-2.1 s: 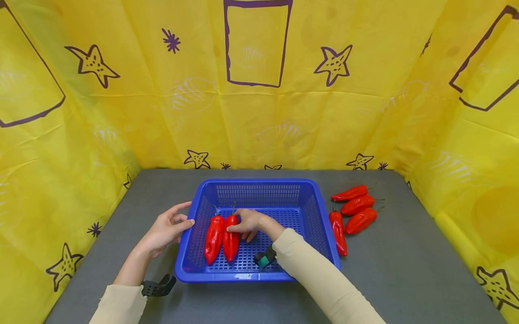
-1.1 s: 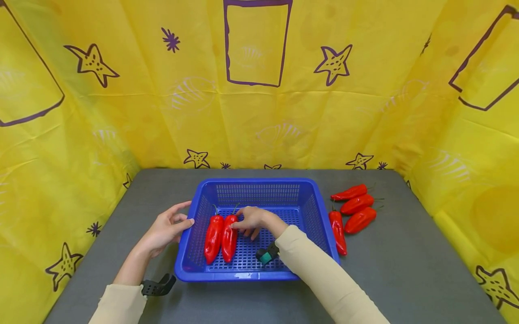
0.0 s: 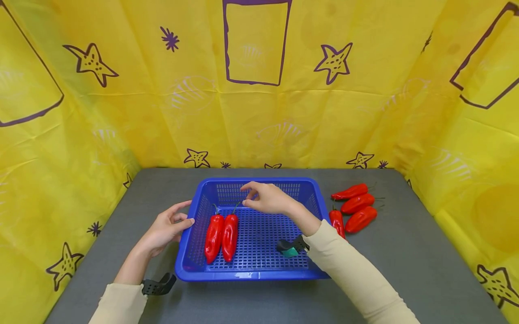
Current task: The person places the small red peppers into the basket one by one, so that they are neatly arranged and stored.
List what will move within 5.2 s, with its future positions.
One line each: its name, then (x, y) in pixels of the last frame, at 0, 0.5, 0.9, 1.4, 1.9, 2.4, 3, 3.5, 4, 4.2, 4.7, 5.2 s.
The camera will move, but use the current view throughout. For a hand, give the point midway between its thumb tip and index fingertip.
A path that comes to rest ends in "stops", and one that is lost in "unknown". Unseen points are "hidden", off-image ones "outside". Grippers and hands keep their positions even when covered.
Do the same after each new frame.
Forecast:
right hand: (238, 199) (253, 187) (272, 180) (296, 180) (321, 179) (334, 187) (341, 208) (343, 217) (340, 223) (337, 224) (333, 221) (330, 220)

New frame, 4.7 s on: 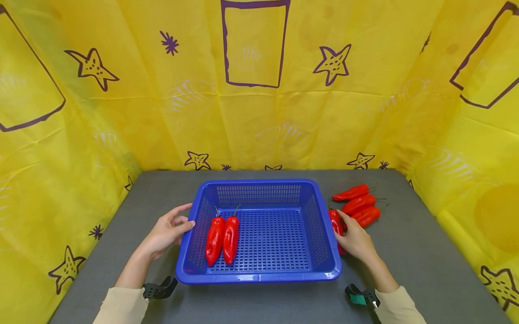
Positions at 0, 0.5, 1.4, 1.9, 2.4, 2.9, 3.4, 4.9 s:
small red pepper: (337, 230) (336, 231) (336, 228) (341, 223) (344, 214) (346, 203) (335, 194) (291, 197)
right hand: (334, 222) (331, 221) (332, 218) (340, 211) (344, 203) (346, 191) (335, 181) (288, 185)

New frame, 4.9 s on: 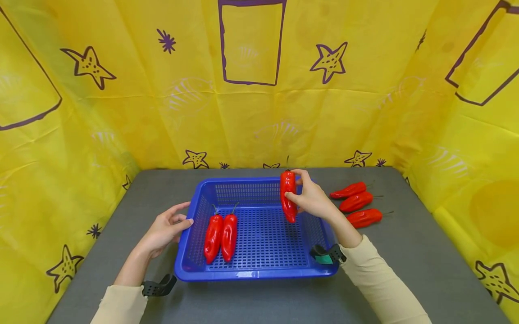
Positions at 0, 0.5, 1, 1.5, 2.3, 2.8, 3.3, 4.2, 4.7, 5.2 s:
small red pepper: (289, 195) (276, 201) (267, 207) (258, 212) (253, 219) (250, 225) (247, 230) (245, 236) stops
right hand: (286, 183) (273, 189) (263, 195) (255, 201) (249, 209) (246, 214) (243, 220) (241, 226) stops

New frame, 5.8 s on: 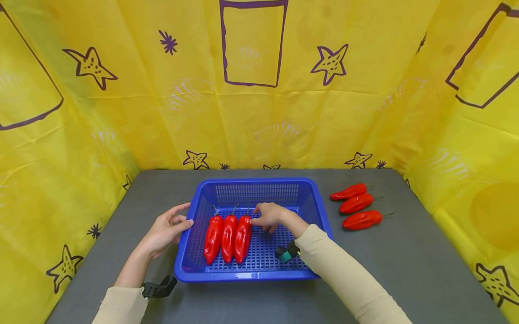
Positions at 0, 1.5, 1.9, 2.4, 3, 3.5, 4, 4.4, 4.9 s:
right hand: (248, 220) (274, 187) (293, 184) (323, 179) (355, 190) (371, 202) (380, 212) (382, 216) (378, 216)

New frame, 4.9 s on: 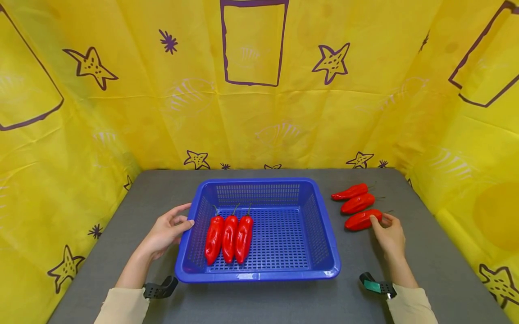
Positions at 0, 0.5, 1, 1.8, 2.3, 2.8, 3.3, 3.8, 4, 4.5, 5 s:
small red pepper: (363, 220) (363, 219) (362, 220) (368, 225) (369, 225) (369, 225) (370, 226) (370, 224) (371, 222) (366, 213) (353, 200)
right hand: (380, 216) (375, 213) (373, 214) (376, 215) (373, 214) (371, 215) (371, 215) (372, 212) (372, 209) (367, 199) (354, 186)

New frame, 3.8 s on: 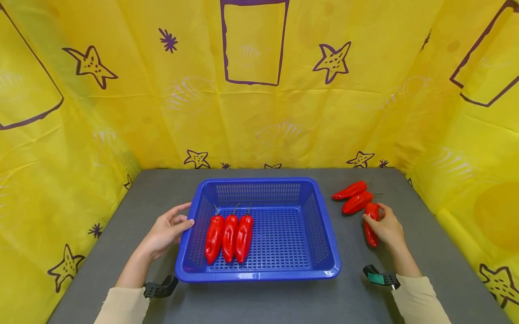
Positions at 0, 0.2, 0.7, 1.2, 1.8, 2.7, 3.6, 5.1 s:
small red pepper: (371, 224) (371, 222) (367, 214) (353, 200) (339, 190) (310, 194) (287, 205) (271, 219)
right hand: (373, 212) (372, 209) (368, 198) (354, 186) (339, 175) (308, 178) (282, 191) (264, 208)

